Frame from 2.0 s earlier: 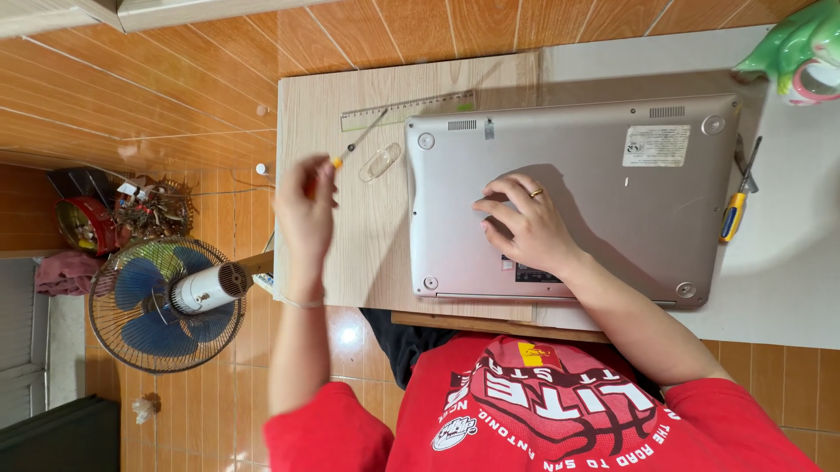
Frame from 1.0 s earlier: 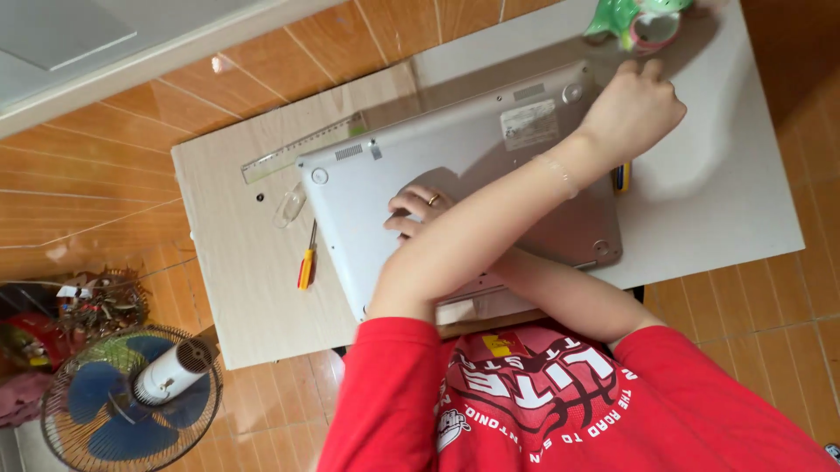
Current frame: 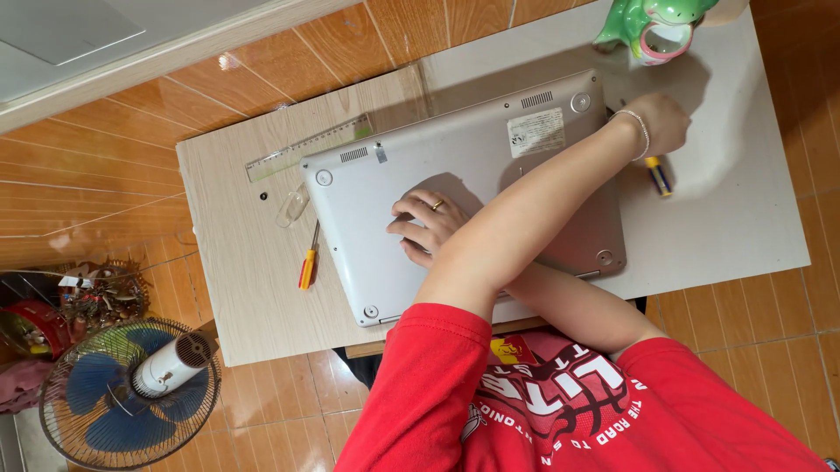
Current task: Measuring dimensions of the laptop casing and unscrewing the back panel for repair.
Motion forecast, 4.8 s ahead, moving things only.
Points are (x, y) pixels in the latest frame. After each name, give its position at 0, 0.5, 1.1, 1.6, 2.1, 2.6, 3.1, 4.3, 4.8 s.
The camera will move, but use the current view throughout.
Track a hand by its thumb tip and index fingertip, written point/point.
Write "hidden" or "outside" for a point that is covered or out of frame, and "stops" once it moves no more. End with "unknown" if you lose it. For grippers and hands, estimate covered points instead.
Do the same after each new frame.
blue and yellow screwdriver: (652, 163) hidden (222, 295) (177, 298) (156, 287) stops
curved metal tweezers: (617, 113) (443, 159) (245, 212) (257, 213) (266, 212) (308, 237) (404, 235) (269, 201) (273, 207)
left hand: (651, 139)/(654, 140) (426, 206)/(446, 178) (270, 252)/(268, 237) (248, 247)/(249, 239) (250, 197)/(243, 208) (298, 222)/(302, 220) (388, 261)/(388, 239) (290, 188)/(284, 180) (293, 189)/(290, 182)
right hand: (406, 245)/(394, 232) (408, 250)/(396, 233) (407, 247)/(397, 237) (406, 246)/(396, 235) (405, 247)/(396, 235) (409, 247)/(404, 233) (429, 215)/(431, 215) (415, 232)/(413, 222) (416, 232)/(413, 224)

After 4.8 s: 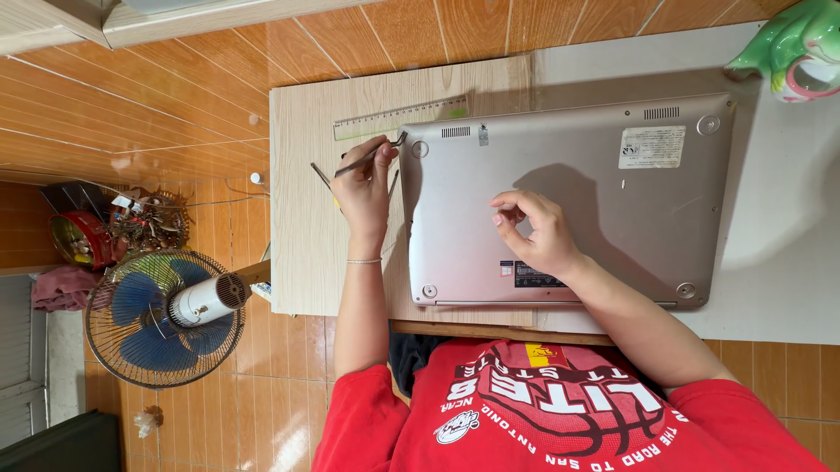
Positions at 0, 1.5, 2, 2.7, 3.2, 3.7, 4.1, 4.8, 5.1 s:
red and yellow screwdriver: (390, 194) (390, 194) (390, 194) (390, 194) (377, 209) (355, 187) (350, 151) (354, 140) (362, 136)
curved metal tweezers: (367, 159) (367, 153) (364, 164) (354, 217) (394, 222) stops
left hand: (387, 146)/(384, 139) (386, 142)/(384, 136) (376, 148)/(381, 141) (366, 207)/(363, 205) (384, 221)/(374, 209) (352, 191)/(341, 180) (349, 156)/(347, 141) (336, 153)/(348, 132) (347, 152)/(356, 132)

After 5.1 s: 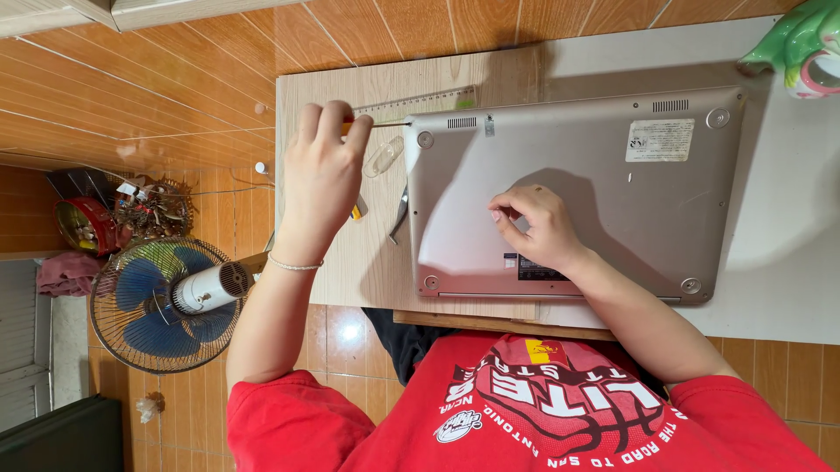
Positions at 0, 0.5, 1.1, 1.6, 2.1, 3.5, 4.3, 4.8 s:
red and yellow screwdriver: (370, 125) (367, 130) (364, 136) (347, 148) (345, 218) (374, 219) stops
curved metal tweezers: (400, 215) (400, 215) (400, 215) (400, 215) (400, 215) (376, 157) (375, 155) (376, 150)
left hand: (354, 143)/(364, 123) (377, 128)/(389, 116) (380, 133)/(370, 119) (343, 127)/(339, 136) (354, 206)/(350, 204) (388, 152)/(382, 147) (390, 147)/(387, 144) (390, 142)/(384, 144)

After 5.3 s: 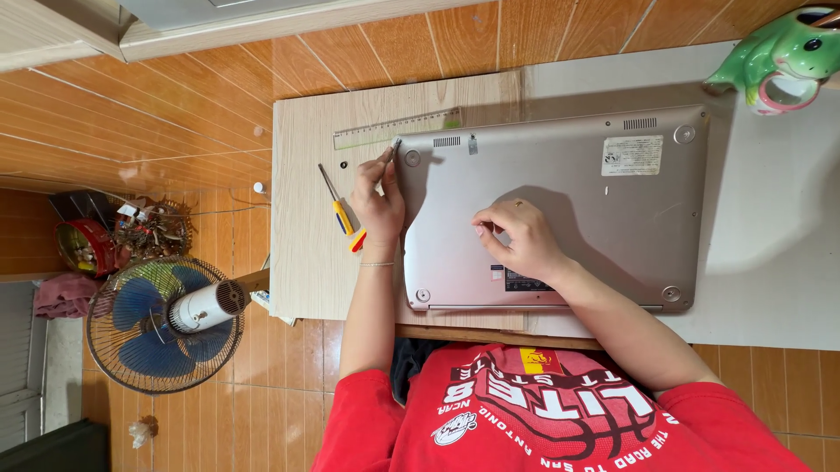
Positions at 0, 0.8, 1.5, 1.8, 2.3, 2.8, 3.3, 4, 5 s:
red and yellow screwdriver: (360, 237) (360, 237) (360, 237) (360, 237) (349, 237) (358, 232) (359, 198) (653, 93) hidden
curved metal tweezers: (383, 163) (326, 166) (347, 195) (389, 248) (384, 234) (384, 234) (384, 234) hidden hidden
left hand: (385, 164)/(378, 168) (335, 157)/(332, 160) (349, 194)/(345, 194) (387, 255)/(387, 241) (367, 247)/(374, 223) (367, 244)/(371, 220) (375, 197)/(363, 181) (573, 116)/(573, 111) (637, 101)/(635, 100)

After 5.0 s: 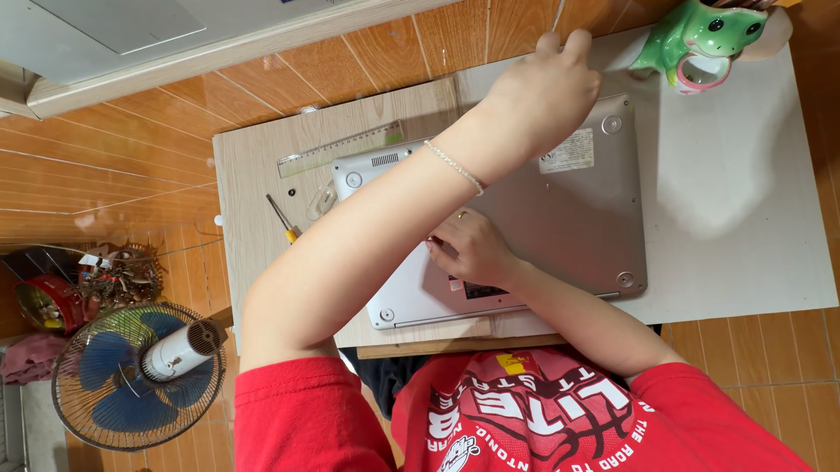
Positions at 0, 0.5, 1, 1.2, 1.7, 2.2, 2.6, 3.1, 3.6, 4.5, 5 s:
left hand: (565, 94)/(563, 93) (566, 81)/(566, 84) (559, 86)/(565, 85) (567, 82)/(572, 86) (562, 83)/(569, 84) (559, 87)/(566, 87) (562, 86)/(562, 92) (551, 91)/(552, 93) (545, 88)/(545, 95) (549, 97)/(547, 100) (543, 89)/(539, 95)

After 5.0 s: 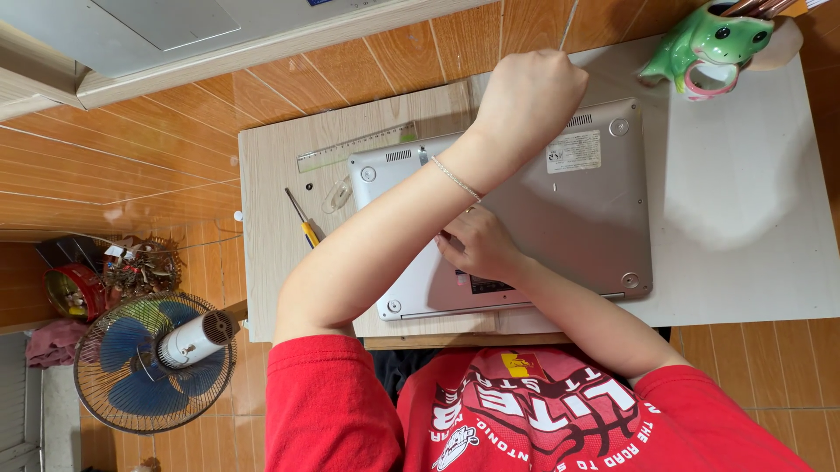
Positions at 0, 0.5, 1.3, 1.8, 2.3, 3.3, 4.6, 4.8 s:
red and yellow screwdriver: hidden hidden (520, 116) (369, 164) (324, 253) (339, 240) stops
curved metal tweezers: hidden hidden hidden hidden (350, 246) (362, 264) (516, 79) (523, 76)
left hand: (553, 89)/(549, 94) (556, 93)/(555, 92) (521, 84)/(500, 98) (361, 173)/(365, 161) (330, 264)/(320, 256) (361, 255)/(354, 246) (530, 93)/(525, 90) (533, 91)/(529, 90)

